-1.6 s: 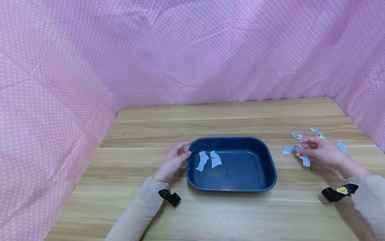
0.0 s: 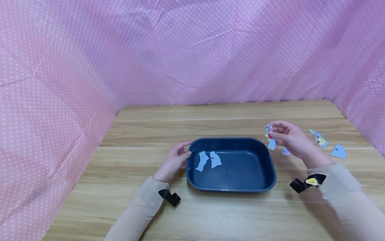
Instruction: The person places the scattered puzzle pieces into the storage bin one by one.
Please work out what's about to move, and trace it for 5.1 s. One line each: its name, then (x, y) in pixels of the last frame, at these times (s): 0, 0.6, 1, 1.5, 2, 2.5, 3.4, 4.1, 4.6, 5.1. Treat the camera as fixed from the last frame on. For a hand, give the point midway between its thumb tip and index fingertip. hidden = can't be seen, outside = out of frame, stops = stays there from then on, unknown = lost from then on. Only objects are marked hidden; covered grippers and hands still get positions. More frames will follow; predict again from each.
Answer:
long colorful puzzle piece with pale blue end: (269, 137) (261, 130) (255, 126) (249, 126) (244, 127) (236, 129) (228, 133) (223, 150) (224, 158) (226, 161)
right hand: (270, 130) (260, 121) (254, 118) (247, 118) (241, 118) (234, 121) (226, 125) (219, 145) (219, 153) (221, 157)

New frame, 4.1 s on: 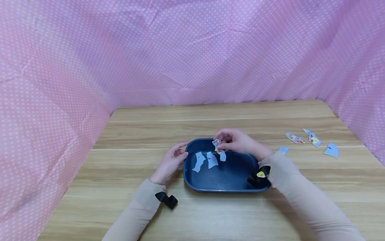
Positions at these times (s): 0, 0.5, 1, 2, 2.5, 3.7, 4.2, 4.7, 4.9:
long colorful puzzle piece with pale blue end: (220, 150) (221, 158) (223, 161) stops
right hand: (215, 145) (215, 153) (217, 157) (218, 157) (219, 160) (220, 159) (220, 156) (219, 148) (220, 143)

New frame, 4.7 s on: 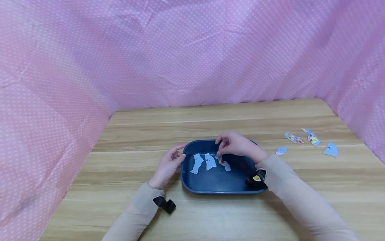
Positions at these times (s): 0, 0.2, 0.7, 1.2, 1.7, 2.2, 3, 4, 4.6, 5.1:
right hand: (216, 149) (217, 144) (225, 132) (246, 131) (264, 138) (276, 144) (277, 150) (276, 151) (278, 153) (279, 155)

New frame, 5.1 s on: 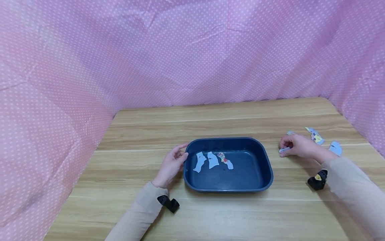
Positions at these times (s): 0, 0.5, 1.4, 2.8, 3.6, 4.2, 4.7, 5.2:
small pale blue puzzle piece: (284, 150) (284, 151) (273, 141) (242, 124) (225, 137) (225, 146) (229, 150) (234, 154)
right hand: (282, 154) (280, 151) (268, 139) (238, 119) (221, 134) (220, 143) (225, 149) (231, 153)

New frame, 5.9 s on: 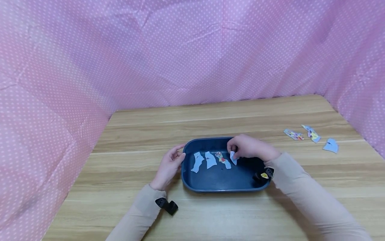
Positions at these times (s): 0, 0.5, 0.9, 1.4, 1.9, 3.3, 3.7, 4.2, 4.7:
right hand: (232, 158) (230, 157) (230, 158) (229, 157) (225, 151) (259, 140) (272, 143) (303, 142) (324, 141)

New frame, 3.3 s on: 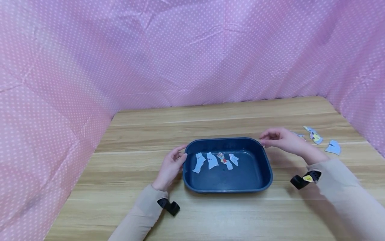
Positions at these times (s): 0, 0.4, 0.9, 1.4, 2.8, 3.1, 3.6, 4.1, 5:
wide pale blue puzzle piece with dark mark: (333, 147) (333, 147) (333, 147) (333, 147) (331, 147) (331, 147) (332, 148) (325, 144) (285, 140)
right hand: (261, 141) (274, 144) (305, 143) (327, 142) (330, 146) (330, 146) (335, 145) (328, 141) (288, 136)

